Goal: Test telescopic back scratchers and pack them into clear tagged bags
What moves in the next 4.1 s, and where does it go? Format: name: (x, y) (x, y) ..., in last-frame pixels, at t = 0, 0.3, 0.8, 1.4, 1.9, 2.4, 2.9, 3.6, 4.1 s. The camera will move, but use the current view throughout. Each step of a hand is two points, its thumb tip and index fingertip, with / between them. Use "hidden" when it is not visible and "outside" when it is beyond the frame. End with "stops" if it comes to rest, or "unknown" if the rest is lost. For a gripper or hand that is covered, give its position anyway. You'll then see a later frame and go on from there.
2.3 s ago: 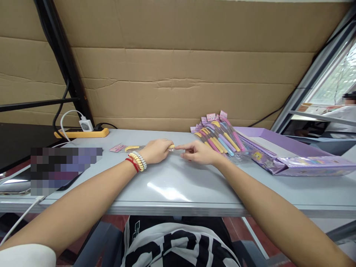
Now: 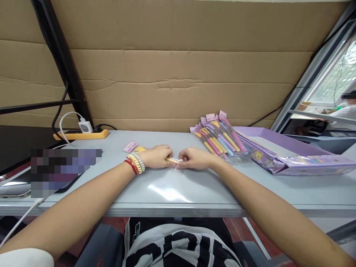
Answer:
yellow telescopic back scratcher: (157, 156) (157, 156) (159, 154) (223, 116) (233, 132) (230, 132) stops
clear bag with pink tag: (154, 154) (154, 154) (157, 154) (220, 113) (231, 130) (229, 131) (230, 132) stops
left hand: (177, 166)/(170, 161) (178, 162)/(170, 161) (179, 156)/(176, 156) (171, 146)/(171, 143) (171, 151)/(170, 149) (170, 153)/(168, 150) (165, 148)/(162, 146) (159, 149)/(156, 145) (159, 150)/(155, 145)
right hand: (176, 169)/(183, 165) (175, 166)/(182, 164) (179, 160)/(188, 163) (231, 132)/(234, 138) (240, 146)/(241, 146) (234, 145)/(236, 143) (233, 131)/(238, 129) (188, 153)/(188, 147) (188, 154)/(189, 147)

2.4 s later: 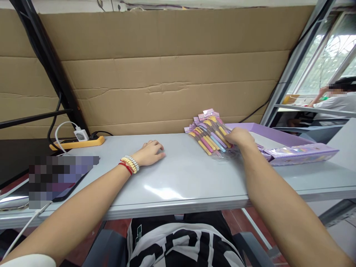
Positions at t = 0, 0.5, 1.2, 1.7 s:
left hand: (165, 154)/(164, 152) (160, 150)/(158, 148) (155, 151)/(152, 148) (155, 152)/(152, 148)
right hand: (226, 142)/(228, 140) (224, 129)/(229, 126) (183, 153)/(184, 147) (183, 153)/(184, 147)

